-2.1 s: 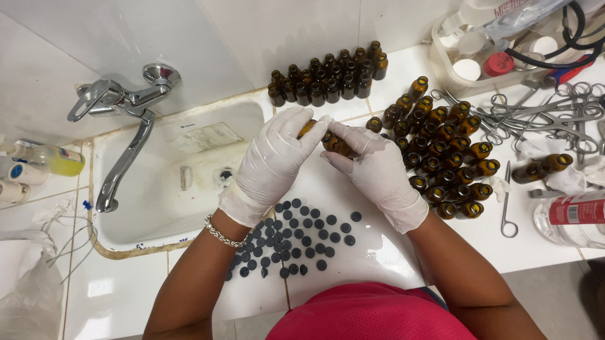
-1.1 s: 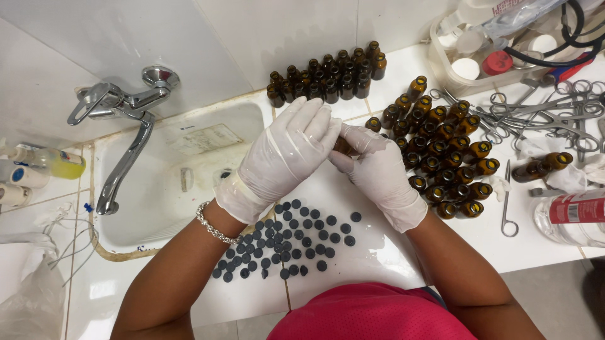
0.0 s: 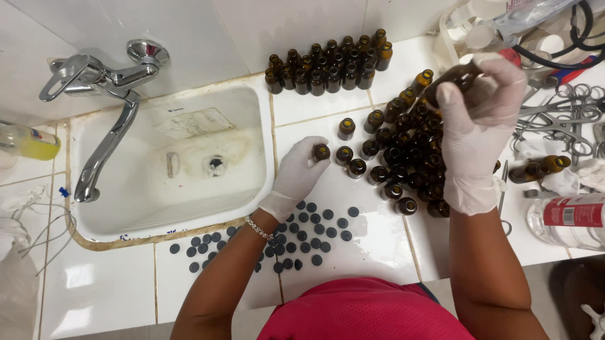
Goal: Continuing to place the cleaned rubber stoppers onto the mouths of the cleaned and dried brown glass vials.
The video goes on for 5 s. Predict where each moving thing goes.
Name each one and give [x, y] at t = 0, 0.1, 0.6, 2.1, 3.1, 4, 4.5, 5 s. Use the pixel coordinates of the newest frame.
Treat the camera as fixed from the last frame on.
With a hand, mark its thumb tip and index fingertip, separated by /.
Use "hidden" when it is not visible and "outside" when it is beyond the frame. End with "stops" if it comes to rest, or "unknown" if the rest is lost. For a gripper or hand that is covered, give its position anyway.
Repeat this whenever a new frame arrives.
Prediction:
brown glass vial: [451, 84] [399, 126] [454, 83] [500, 80] [446, 87] [371, 114] [354, 111] [357, 106]
brown glass vial: [384, 58] [384, 58] [384, 58] [406, 52] [319, 133] [332, 135] stops
left hand: [325, 160]/[327, 143] [327, 162]/[330, 144] [304, 129]/[314, 106] [409, 50]/[403, 38] [333, 138]/[325, 114] [339, 147]/[333, 115] stops
right hand: [431, 94]/[461, 74] [403, 127]/[430, 103] [443, 89]/[470, 70] [474, 92]/[514, 73] [432, 96]/[454, 74] [357, 123]/[364, 88] [354, 118]/[342, 105] [354, 117]/[338, 108]

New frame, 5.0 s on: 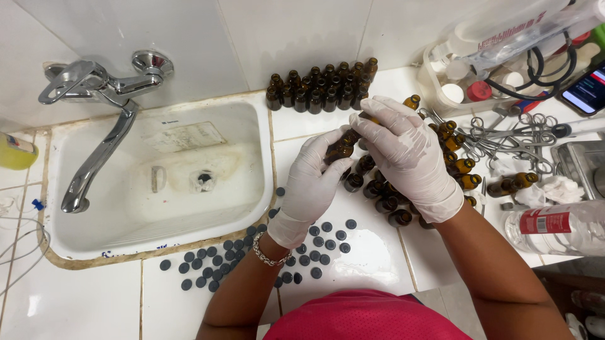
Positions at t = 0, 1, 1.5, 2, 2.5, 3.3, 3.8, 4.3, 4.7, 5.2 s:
brown glass vial: [369, 120] [354, 122] [387, 106] [422, 89] [394, 95] [356, 126] [358, 142] stops
brown glass vial: [340, 148] [334, 146] [331, 146] [241, 111] [259, 110] [287, 136] [297, 150] [276, 116] [310, 128] [271, 111]
brown glass vial: [360, 96] [360, 96] [360, 96] [360, 96] [360, 96] [360, 96] [360, 96] [360, 96] [361, 96] [373, 86]
left hand: [349, 156]/[344, 129] [344, 153]/[341, 126] [343, 151]/[339, 118] [245, 116]/[240, 92] [254, 116]/[258, 100] [261, 125]/[263, 110] [280, 143]/[277, 125] [275, 122]/[275, 106] [302, 125]/[302, 111] [254, 108]/[243, 89]
right hand: [364, 130]/[352, 121] [346, 134]/[337, 122] [343, 130]/[333, 124] [408, 101]/[434, 63] [386, 106]/[398, 83] [353, 133]/[354, 122] [359, 152]/[356, 139] [365, 101]/[368, 76] [362, 108]/[358, 90] [368, 101]/[377, 69]

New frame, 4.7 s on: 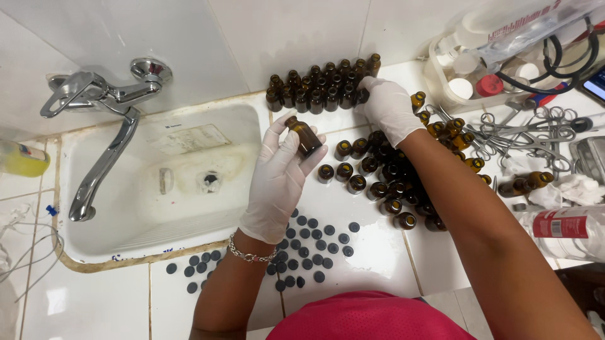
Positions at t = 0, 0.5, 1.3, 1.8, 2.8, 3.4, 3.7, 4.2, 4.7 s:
brown glass vial: [303, 136] [262, 121] [324, 123] [320, 121] [303, 129] [298, 145] [295, 153] [292, 166] [308, 195]
brown glass vial: [363, 94] [372, 86] [348, 125] [338, 132] [324, 145] [298, 162] [294, 169] [331, 153] [363, 144]
left hand: [295, 134]/[296, 118] [244, 120]/[233, 99] [326, 129]/[335, 103] [312, 131]/[324, 105] [302, 123]/[315, 116] [284, 145]/[287, 141] [281, 153]/[286, 146] [304, 175]/[291, 145] [315, 204]/[304, 177]
right hand: [364, 107]/[360, 89] [367, 103]/[376, 69] [339, 141]/[341, 110] [329, 147]/[329, 116] [318, 160]/[316, 130] [284, 174]/[285, 145] [279, 176]/[280, 148] [322, 170]/[323, 136] [350, 155]/[364, 123]

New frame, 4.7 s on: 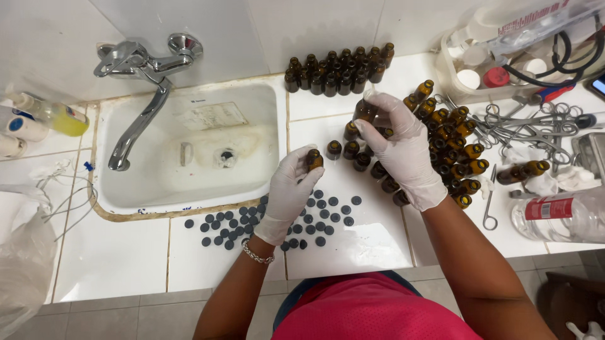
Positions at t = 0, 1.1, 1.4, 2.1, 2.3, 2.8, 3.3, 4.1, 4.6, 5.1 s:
brown glass vial: [315, 161] [349, 172] stops
brown glass vial: [367, 111] [431, 55] [406, 74] [436, 58] [383, 84] [320, 128] [342, 87] [349, 104] [350, 104] [339, 114]
brown glass vial: [358, 82] [358, 82] [358, 82] [361, 64] [346, 84] [282, 145] [286, 146] [295, 152] stops
left hand: [321, 168]/[313, 144] [345, 113]/[339, 92] [358, 88]/[357, 67] [366, 87]/[369, 72] [356, 92]/[356, 67] [296, 146]/[279, 124] [302, 154]/[286, 133] [307, 158]/[296, 135] stops
right hand: [355, 122]/[369, 93] [414, 56]/[440, 41] [404, 76]/[426, 60] [424, 60]/[448, 47] [390, 81]/[412, 63] [320, 134]/[329, 110] [328, 102]/[343, 77] [333, 116]/[349, 90] [345, 114]/[357, 93] [342, 118]/[353, 93]

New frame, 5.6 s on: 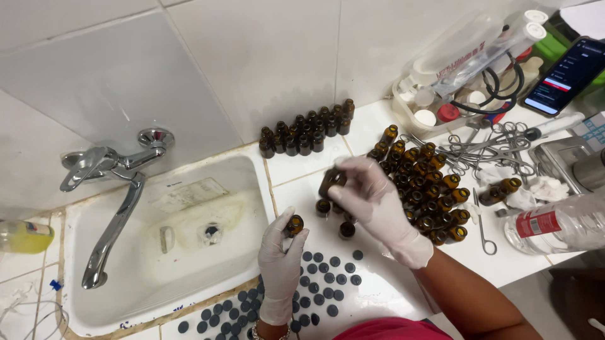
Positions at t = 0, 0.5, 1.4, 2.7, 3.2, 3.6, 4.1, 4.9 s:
brown glass vial: [332, 182] [315, 201] [309, 202] [327, 180] [362, 139] [358, 155] hidden hidden
brown glass vial: [293, 226] [294, 224] [294, 226] [294, 228] [227, 214] [281, 219] [259, 195] [277, 199]
left hand: [306, 234]/[291, 211] [306, 230]/[290, 210] [307, 229]/[288, 210] [299, 231]/[288, 213] [238, 218]/[226, 204] [266, 212]/[257, 198] [243, 192]/[248, 183] [261, 194]/[269, 186]
right hand: [336, 185]/[344, 160] [313, 207]/[307, 188] [308, 209]/[294, 208] [318, 185]/[315, 168] [357, 148]/[360, 134] [360, 157]/[353, 153] [338, 136]/[330, 133] [322, 146]/[323, 138]

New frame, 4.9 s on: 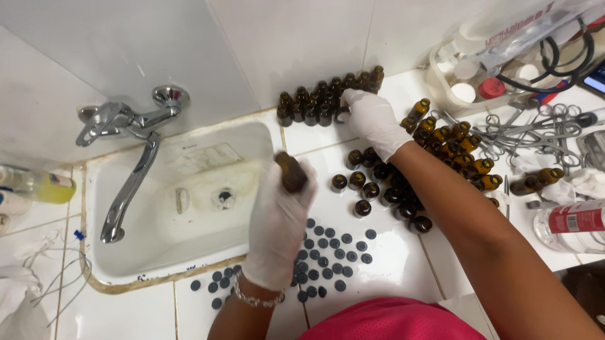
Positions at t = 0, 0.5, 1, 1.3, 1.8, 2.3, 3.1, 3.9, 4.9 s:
brown glass vial: [291, 173] [314, 191] [309, 170] [294, 153] [304, 162] [284, 150] [292, 133] [301, 137] [295, 152]
brown glass vial: [341, 112] [352, 120] [344, 129] [345, 134] [344, 139] [313, 148] [317, 147] [320, 150] [352, 143]
left hand: [274, 167]/[283, 159] [291, 172]/[302, 166] [296, 163]/[293, 149] [295, 151]/[280, 137] [304, 161]/[290, 145] [293, 155]/[281, 128] [302, 140]/[302, 120] [301, 135]/[315, 124] [305, 161]/[292, 136]
right hand: [342, 117]/[344, 109] [352, 114]/[362, 113] [344, 121]/[347, 116] [343, 125]/[345, 119] [351, 119]/[346, 119] [307, 162]/[305, 128] [313, 161]/[309, 130] [313, 162]/[309, 132] [343, 152]/[349, 127]

